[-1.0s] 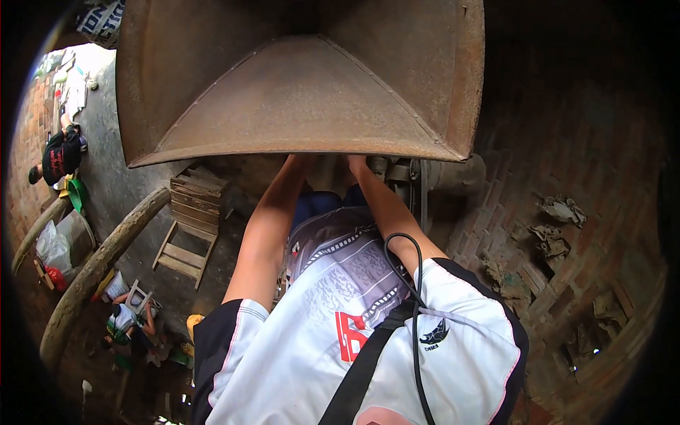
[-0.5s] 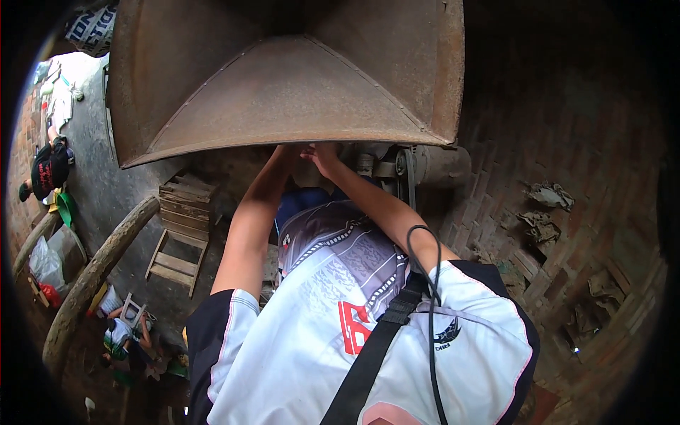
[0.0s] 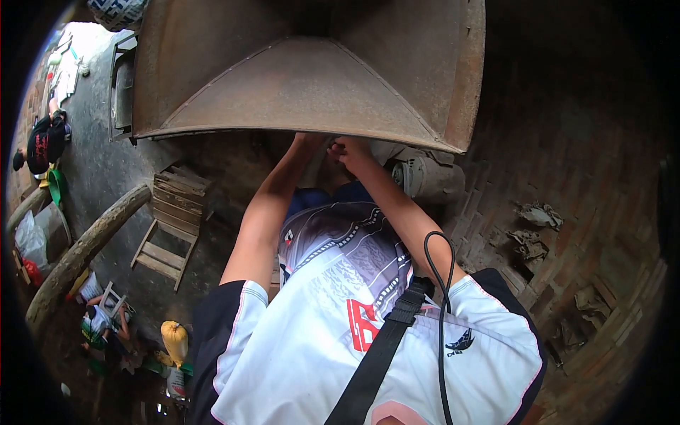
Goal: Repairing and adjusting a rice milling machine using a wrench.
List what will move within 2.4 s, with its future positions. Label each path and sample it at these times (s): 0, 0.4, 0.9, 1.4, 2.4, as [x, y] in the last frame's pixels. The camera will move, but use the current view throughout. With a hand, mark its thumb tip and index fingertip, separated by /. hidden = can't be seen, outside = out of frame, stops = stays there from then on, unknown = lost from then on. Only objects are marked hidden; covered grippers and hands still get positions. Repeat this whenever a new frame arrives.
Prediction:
small metal wrench: [331, 143] [336, 145] hidden hidden [356, 146]
right hand: [337, 139]/[337, 137] [345, 140]/[344, 141] [388, 134]/[385, 133] [375, 136]/[374, 136] [363, 148]/[371, 143]

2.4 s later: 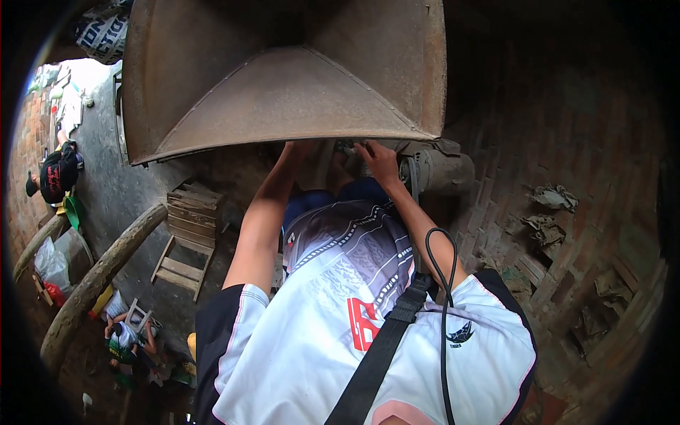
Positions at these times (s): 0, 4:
right hand: [359, 147]/[366, 142] [351, 160]/[353, 157]

